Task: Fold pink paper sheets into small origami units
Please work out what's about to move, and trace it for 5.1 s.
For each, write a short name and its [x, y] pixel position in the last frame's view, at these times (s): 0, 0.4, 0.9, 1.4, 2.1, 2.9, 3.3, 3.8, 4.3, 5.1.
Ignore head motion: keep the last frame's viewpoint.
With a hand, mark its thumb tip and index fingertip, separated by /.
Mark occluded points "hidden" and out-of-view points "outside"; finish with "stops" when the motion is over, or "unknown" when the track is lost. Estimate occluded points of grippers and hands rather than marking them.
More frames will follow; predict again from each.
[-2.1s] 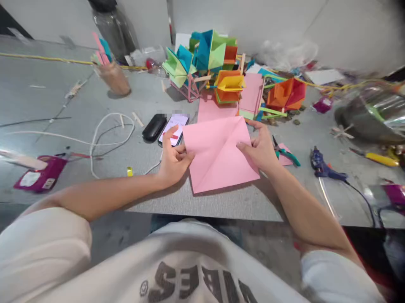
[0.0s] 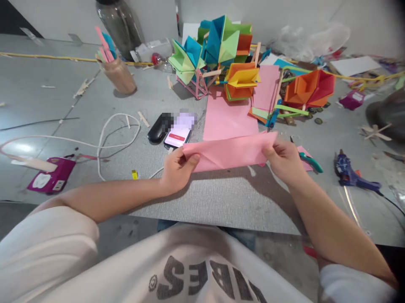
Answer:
pink origami paper sheet: [229, 153] [227, 155] [227, 155] [229, 179] [209, 193] [207, 195] [208, 198] [208, 197] [208, 196] [209, 192]
left hand: [200, 153]/[195, 159] [204, 155]/[199, 153] [204, 156]/[197, 152] [211, 183]/[214, 177] [219, 171]/[214, 176] [220, 164]/[214, 172] [221, 163]/[209, 176] [220, 162]/[213, 172] [218, 158]/[212, 171] [214, 156]/[207, 168]
right hand: [264, 148]/[259, 155] [254, 141]/[261, 154] [257, 140]/[263, 151] [243, 155]/[249, 161] [224, 164]/[231, 169] [221, 167]/[227, 171] [221, 168]/[228, 171] [220, 167]/[227, 171] [223, 165]/[234, 173] [225, 160]/[235, 174]

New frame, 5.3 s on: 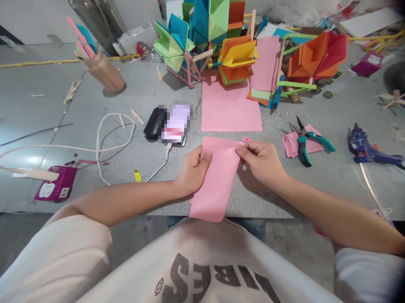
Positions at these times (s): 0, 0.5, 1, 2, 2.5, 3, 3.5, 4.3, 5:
pink origami paper sheet: [217, 179] [220, 173] [220, 171] [218, 167] [214, 162] [212, 158] [224, 141] [211, 134] [217, 137]
left hand: [216, 148]/[214, 156] [218, 151]/[214, 154] [219, 154]/[215, 154] [215, 151]/[212, 152] [210, 147]/[208, 147] [208, 144]/[205, 143] [221, 155]/[211, 147] [211, 146]/[203, 139] [214, 148]/[205, 143]
right hand: [231, 144]/[246, 162] [234, 141]/[250, 160] [234, 140]/[251, 159] [224, 153]/[235, 163] [222, 155]/[235, 170] [220, 160]/[234, 175] [228, 147]/[245, 163] [221, 158]/[236, 170] [219, 165]/[228, 166]

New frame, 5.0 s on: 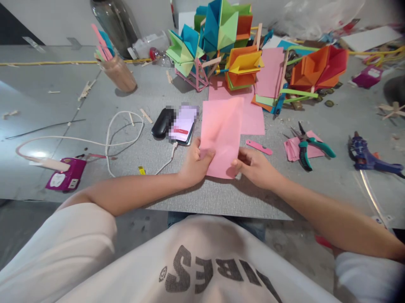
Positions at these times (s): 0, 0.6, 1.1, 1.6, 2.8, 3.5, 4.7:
pink origami paper sheet: [222, 137] [255, 129] [259, 126] [263, 174] [225, 190] [224, 185] [223, 188]
left hand: [218, 148]/[210, 143] [225, 150]/[216, 155] [223, 148]/[211, 157] [215, 143]/[212, 140] [219, 154]/[207, 172] [221, 155]/[214, 169] [219, 155]/[213, 169]
right hand: [223, 164]/[231, 166] [252, 135]/[255, 134] [251, 138]/[256, 136] [257, 171]/[246, 163] [227, 159]/[236, 165] [230, 156]/[236, 164] [224, 162]/[232, 168]

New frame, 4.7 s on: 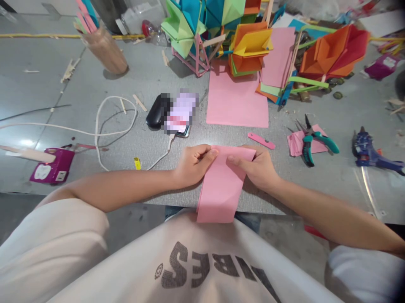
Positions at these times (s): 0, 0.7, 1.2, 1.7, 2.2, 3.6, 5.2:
pink origami paper sheet: [223, 183] [220, 180] [221, 178] [221, 177] [220, 173] [220, 159] [207, 131]
left hand: [220, 149]/[212, 163] [215, 142]/[205, 159] [215, 141]/[204, 158] [215, 141]/[205, 158] [211, 136]/[204, 151] [211, 139]/[210, 151] unknown
right hand: [225, 156]/[233, 163] [240, 141]/[244, 154] [246, 139]/[250, 156] [231, 151]/[229, 152] [232, 146]/[246, 162] [235, 146]/[247, 164] [229, 150]/[238, 164]

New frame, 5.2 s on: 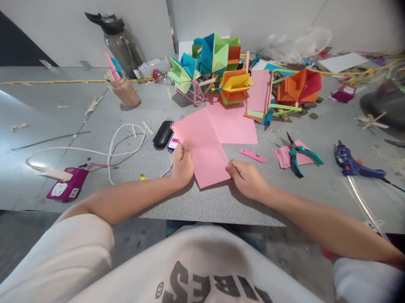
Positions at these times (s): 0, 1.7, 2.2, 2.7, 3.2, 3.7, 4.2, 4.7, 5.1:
pink origami paper sheet: [204, 149] [215, 180] [220, 179] [218, 172] [219, 167] [225, 168] [220, 178] [218, 190] [218, 195]
right hand: [224, 165]/[234, 177] [230, 164]/[225, 161] [235, 162]/[226, 164] [227, 161]/[230, 145] [227, 161]/[233, 158] [239, 160]/[232, 161] [231, 182]/[227, 177] [228, 190]/[224, 190] [227, 189]/[223, 192]

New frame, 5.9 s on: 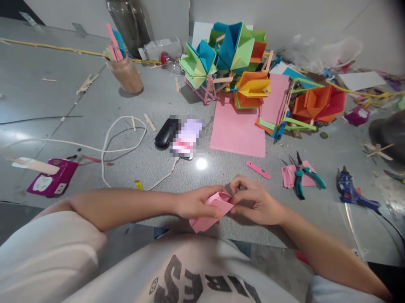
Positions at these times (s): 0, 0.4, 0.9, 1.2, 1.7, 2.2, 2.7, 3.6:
pink origami paper sheet: [212, 211] [213, 209] [211, 201] [214, 185] [215, 184] [214, 188] stops
left hand: [228, 218]/[225, 205] [228, 212]/[225, 205] [223, 205]/[223, 195] [220, 208]/[223, 177] [219, 197]/[225, 178] [218, 208]/[226, 177] [218, 207]/[228, 183] [212, 201]/[226, 184]
right hand: [230, 211]/[230, 208] [230, 208]/[239, 208] [229, 195]/[231, 199] [222, 197]/[217, 182] [221, 185]/[220, 185] [223, 192]/[217, 185] [222, 191]/[223, 188] [223, 186]/[224, 182]

